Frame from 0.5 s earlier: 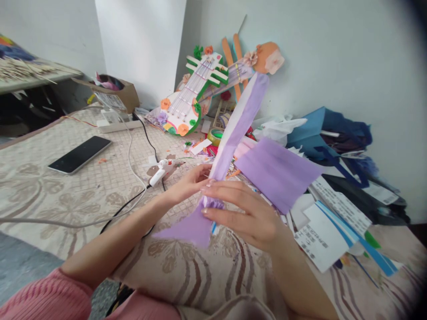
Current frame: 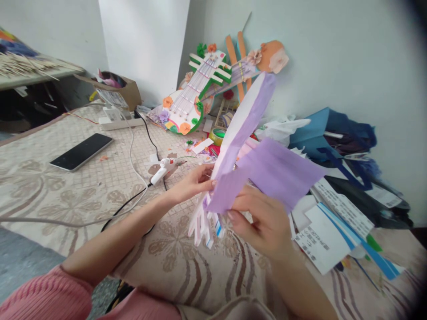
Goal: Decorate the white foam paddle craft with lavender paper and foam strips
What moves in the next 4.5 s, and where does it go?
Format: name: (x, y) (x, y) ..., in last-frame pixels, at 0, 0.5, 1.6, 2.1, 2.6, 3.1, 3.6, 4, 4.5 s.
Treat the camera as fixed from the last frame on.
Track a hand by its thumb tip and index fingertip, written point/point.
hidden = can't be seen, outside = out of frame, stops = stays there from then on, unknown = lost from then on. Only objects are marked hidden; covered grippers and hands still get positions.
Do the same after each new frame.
white foam paddle craft with lavender paper trim: (232, 149) (232, 150) (219, 142) (218, 139) (215, 144) (216, 148) stops
right hand: (227, 212)/(222, 219) (231, 201)/(228, 209) (223, 189)/(221, 186) (225, 193)/(227, 188) (220, 191)/(219, 191) (219, 192)/(216, 193) (221, 195)/(217, 193) (220, 199)/(216, 196) (221, 201)/(214, 196)

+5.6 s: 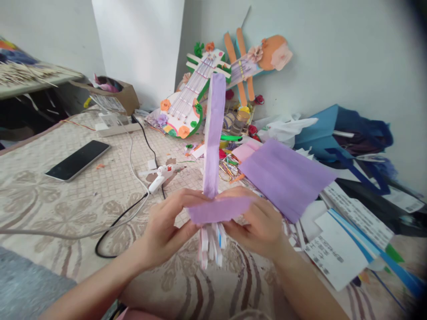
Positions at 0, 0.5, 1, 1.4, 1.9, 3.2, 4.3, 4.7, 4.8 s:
white foam paddle craft with lavender paper trim: (211, 158) (214, 159) (210, 159) (217, 158) (222, 152) (217, 149) (219, 147) stops
left hand: (202, 221)/(210, 211) (205, 223)/(212, 211) (209, 225)/(215, 212) (194, 242)/(197, 220) (205, 240)/(200, 214) (204, 211)/(204, 206) (180, 200)/(181, 190) (161, 186)/(161, 179) (157, 186)/(157, 179)
right hand: (221, 216)/(214, 207) (223, 224)/(213, 208) (223, 219)/(213, 209) (225, 220)/(216, 209) (220, 209)/(211, 201) (218, 213)/(211, 215) (218, 213)/(204, 204) stops

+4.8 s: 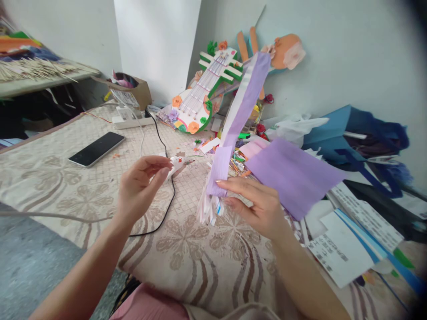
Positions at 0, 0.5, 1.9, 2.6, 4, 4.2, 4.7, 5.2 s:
white foam paddle craft with lavender paper trim: (232, 133) (230, 134) (214, 131) (231, 134) (210, 135) (197, 136) (191, 139) (203, 139)
white hot glue gun: (176, 164) (176, 164) hidden (179, 171) (278, 227) (265, 226) (271, 228) (262, 216)
left hand: (172, 171)/(172, 165) (206, 184)/(226, 174) (207, 152)/(215, 154) (212, 141)/(220, 148) (206, 178)/(212, 174) (204, 184)/(209, 180) (206, 187)/(218, 182) (211, 197)/(226, 190)
right hand: (226, 199)/(217, 186) (234, 191)/(220, 180) (188, 214)/(186, 218) (164, 184)/(165, 175) (275, 253)/(278, 258) (267, 252)/(266, 254) (265, 251)/(271, 253) (267, 229)/(263, 225)

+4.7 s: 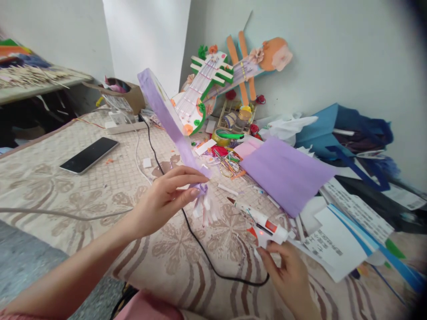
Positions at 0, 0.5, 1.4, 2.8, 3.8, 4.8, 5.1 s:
white foam paddle craft with lavender paper trim: (181, 142) (193, 142) (196, 127) (221, 128) (218, 126) stops
white hot glue gun: (265, 227) (257, 215) (231, 192) (257, 194) (250, 188) stops
left hand: (198, 190)/(210, 184) (204, 199)/(218, 191) (208, 199)/(220, 191) (216, 179)/(225, 177) (212, 180)/(222, 178) stops
right hand: (261, 250)/(266, 252) (262, 228)/(258, 225) (229, 196)/(224, 192) (252, 208)/(246, 208) (248, 199)/(252, 216) (252, 204)/(257, 225) (251, 201)/(255, 221)

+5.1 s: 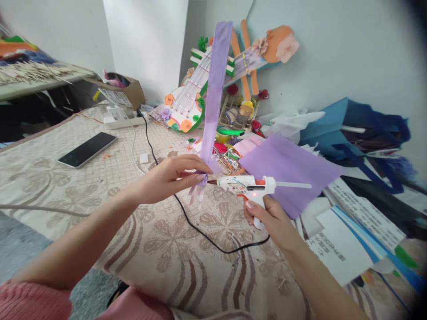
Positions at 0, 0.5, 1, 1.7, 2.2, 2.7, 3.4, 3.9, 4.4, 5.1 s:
white hot glue gun: (248, 188) (250, 190) (254, 197) (247, 187) (253, 196) (254, 196) (247, 188) (258, 200) (278, 223) (279, 257)
left hand: (204, 178)/(215, 176) (204, 179)/(214, 176) (204, 179)/(215, 176) (204, 180)/(214, 177) (204, 179)/(214, 177) (204, 179)/(214, 177) (204, 180)/(214, 177) (205, 181)/(215, 178) (209, 182)/(219, 179) (224, 180)/(234, 182)
right hand: (245, 200)/(250, 221) (247, 204)/(253, 225) (250, 213)/(258, 235) (244, 200)/(250, 221) (249, 212)/(256, 235) (249, 213)/(256, 236) (243, 201)/(250, 222) (252, 219)/(261, 240) (268, 240)/(262, 242) (264, 279)/(254, 267)

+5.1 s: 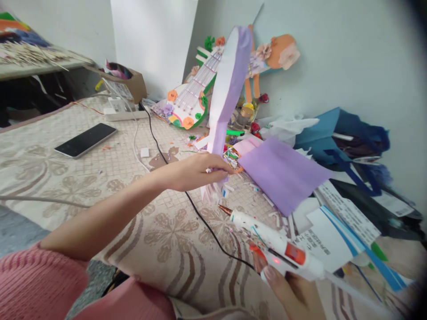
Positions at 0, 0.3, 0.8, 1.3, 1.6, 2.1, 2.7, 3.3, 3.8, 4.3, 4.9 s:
white foam paddle craft with lavender paper trim: (223, 111) (207, 108) (202, 107) (212, 107) (213, 106) stops
white hot glue gun: (275, 247) (267, 247) (255, 248) (264, 216) (264, 208) (259, 204) (255, 203) (251, 201) (263, 209) (282, 219) (263, 210)
left hand: (228, 175)/(236, 177) (235, 173)/(235, 181) (249, 165)/(239, 175) (256, 162)/(243, 171) (257, 162)/(244, 172) (258, 163)/(245, 174) stops

